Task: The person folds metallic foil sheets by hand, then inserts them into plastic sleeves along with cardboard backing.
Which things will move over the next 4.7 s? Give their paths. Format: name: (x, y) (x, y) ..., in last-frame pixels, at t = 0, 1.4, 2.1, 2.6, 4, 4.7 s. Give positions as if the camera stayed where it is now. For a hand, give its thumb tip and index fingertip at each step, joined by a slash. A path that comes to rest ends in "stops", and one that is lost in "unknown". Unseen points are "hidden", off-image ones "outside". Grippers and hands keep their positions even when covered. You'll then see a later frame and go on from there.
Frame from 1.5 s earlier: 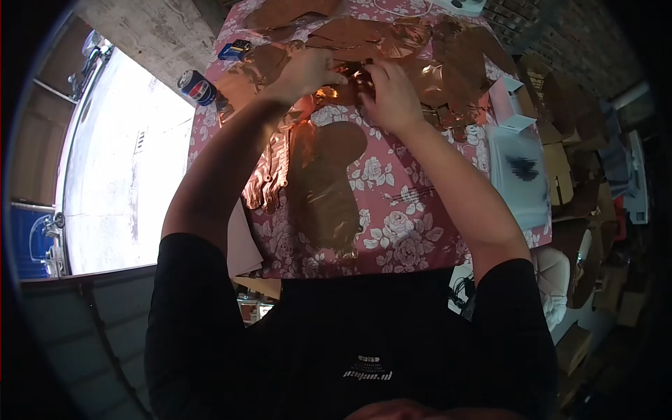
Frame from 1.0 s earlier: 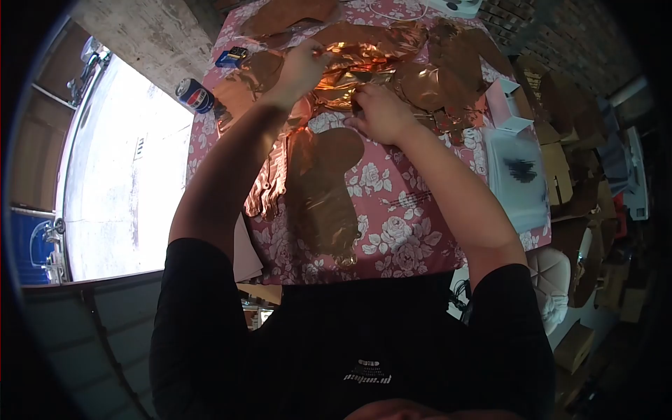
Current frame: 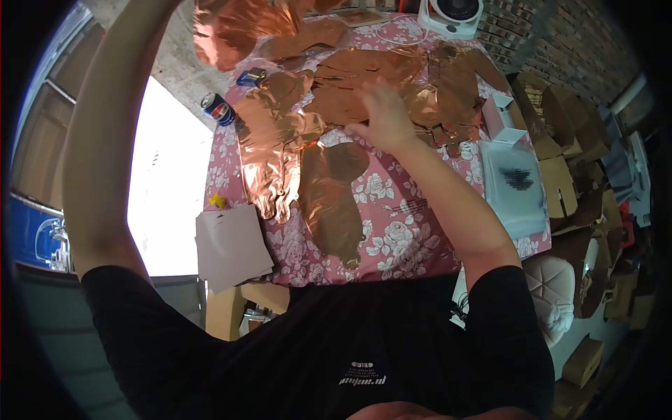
copper foil sheet, letter A shape: hidden (371, 199) (375, 204) (371, 200) (390, 198) (390, 198)
copper foil sheet, curved shape: (443, 92) (443, 92) (443, 92) (443, 92) (452, 84) (455, 98)

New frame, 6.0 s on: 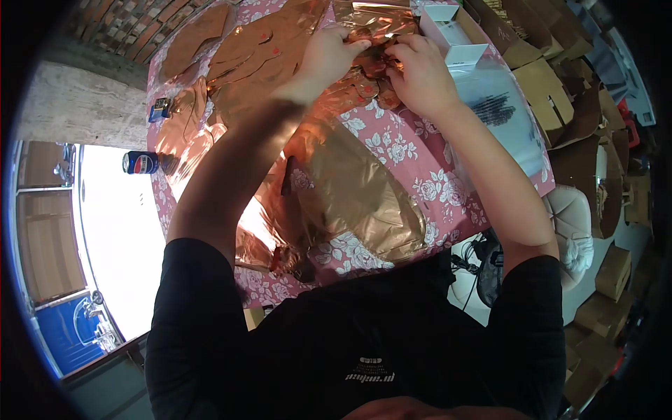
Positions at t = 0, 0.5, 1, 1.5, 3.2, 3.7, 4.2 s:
copper foil sheet, curved shape: (375, 25) (376, 26) (375, 21) (374, 23) hidden hidden (98, 56)
left hand: (368, 41)/(354, 40) (348, 47)/(345, 42) (341, 38)/(340, 23) (351, 56)/(361, 48) unknown
right hand: (396, 68)/(393, 49) (402, 69)/(393, 54) (376, 71)/(380, 63) (376, 60)/(383, 53) unknown

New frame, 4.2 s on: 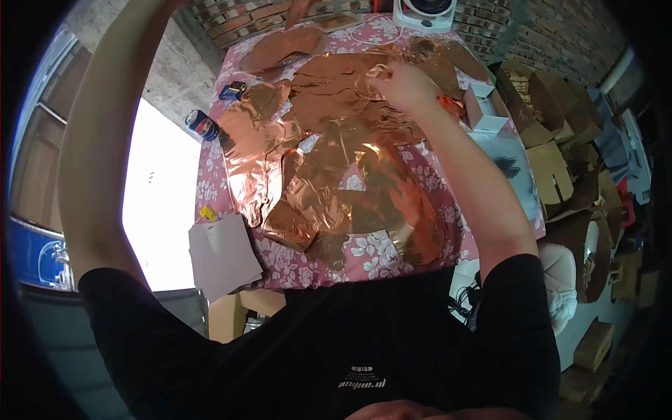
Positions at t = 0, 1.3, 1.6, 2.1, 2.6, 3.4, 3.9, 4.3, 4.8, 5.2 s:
copper foil sheet, curved shape: (298, 10) (351, 203) (328, 186) (319, 170) (337, 193) (373, 217) (373, 217) (375, 217) (378, 219) (372, 214)
left hand: outside (382, 174)/(374, 110) (365, 58)/(355, 68) (277, 79)/(283, 79) (283, 77)/(286, 71) (338, 149)/(329, 143) (341, 155)/(331, 142) (342, 154)/(328, 142) (344, 154)/(332, 139) (287, 195)/(277, 179)
right hand: (362, 77)/(374, 76) (392, 164)/(370, 124) (445, 99)/(406, 71) (356, 271)/(389, 204) (392, 236)/(393, 220) (425, 263)/(438, 262) (429, 268)/(443, 268) (433, 267)/(445, 265) (438, 267)/(451, 255) (431, 266)/(443, 242)

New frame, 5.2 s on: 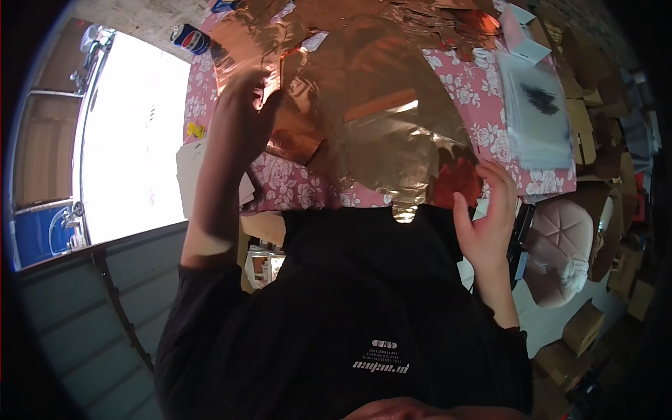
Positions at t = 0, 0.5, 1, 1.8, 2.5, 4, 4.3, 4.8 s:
copper foil sheet, letter A shape: (317, 115) (302, 119) (306, 129) stops
copper foil sheet, long lobed shape: (252, 55) (252, 55) (252, 55) (252, 55) (252, 55) (241, 74) (224, 42) (193, 32)
left hand: (282, 93)/(270, 76) (261, 133)/(252, 110) (239, 127)/(230, 111) (241, 113)/(242, 106) (238, 115)/(238, 96) (202, 60)/(204, 63) (178, 24)/(178, 18) unknown
right hand: (462, 195)/(481, 166) (438, 190)/(448, 165) (440, 190)/(449, 165) (417, 191)/(421, 161) (353, 135)/(348, 117) (253, 55)/(261, 45) (247, 123)/(245, 99) unknown

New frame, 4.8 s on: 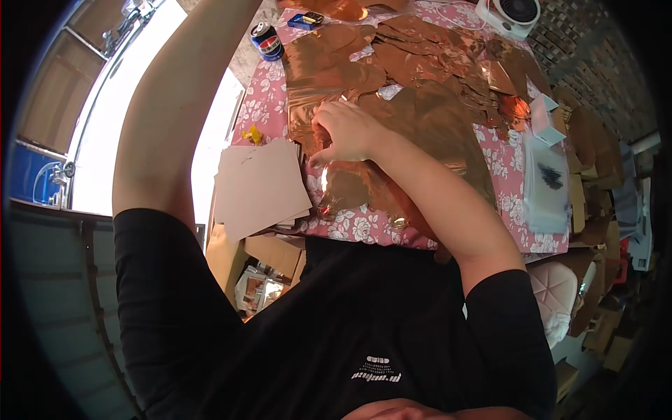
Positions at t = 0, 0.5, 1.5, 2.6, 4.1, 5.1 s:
copper foil sheet, long lobed shape: (320, 41) outside (408, 152) (450, 194) (450, 184) (460, 190)

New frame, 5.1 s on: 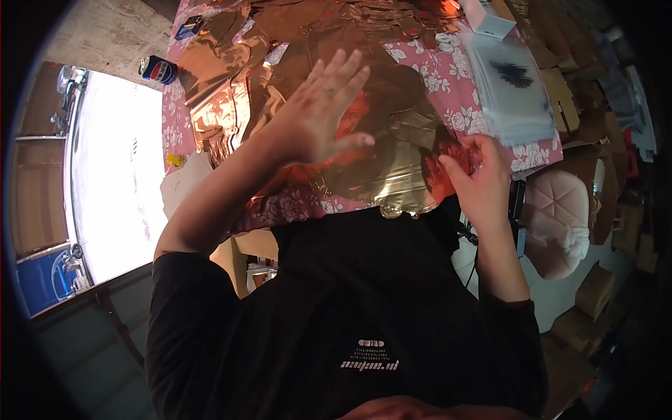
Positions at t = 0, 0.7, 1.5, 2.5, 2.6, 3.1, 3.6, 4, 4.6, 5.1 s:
copper foil sheet, long lobed shape: (388, 126) (384, 129) (385, 128) (385, 127) (382, 128) (361, 132) (358, 136) stops
left hand: (370, 134)/(364, 66) (369, 157)/(358, 85) unknown
right hand: (449, 158)/(468, 140) (418, 116)/(439, 101) (426, 133)/(443, 128) (424, 128)/(422, 116) (418, 124)/(415, 112) (390, 131)/(384, 124) (379, 177)/(379, 140) (360, 214)/(373, 143) (364, 218)/(373, 144) unknown

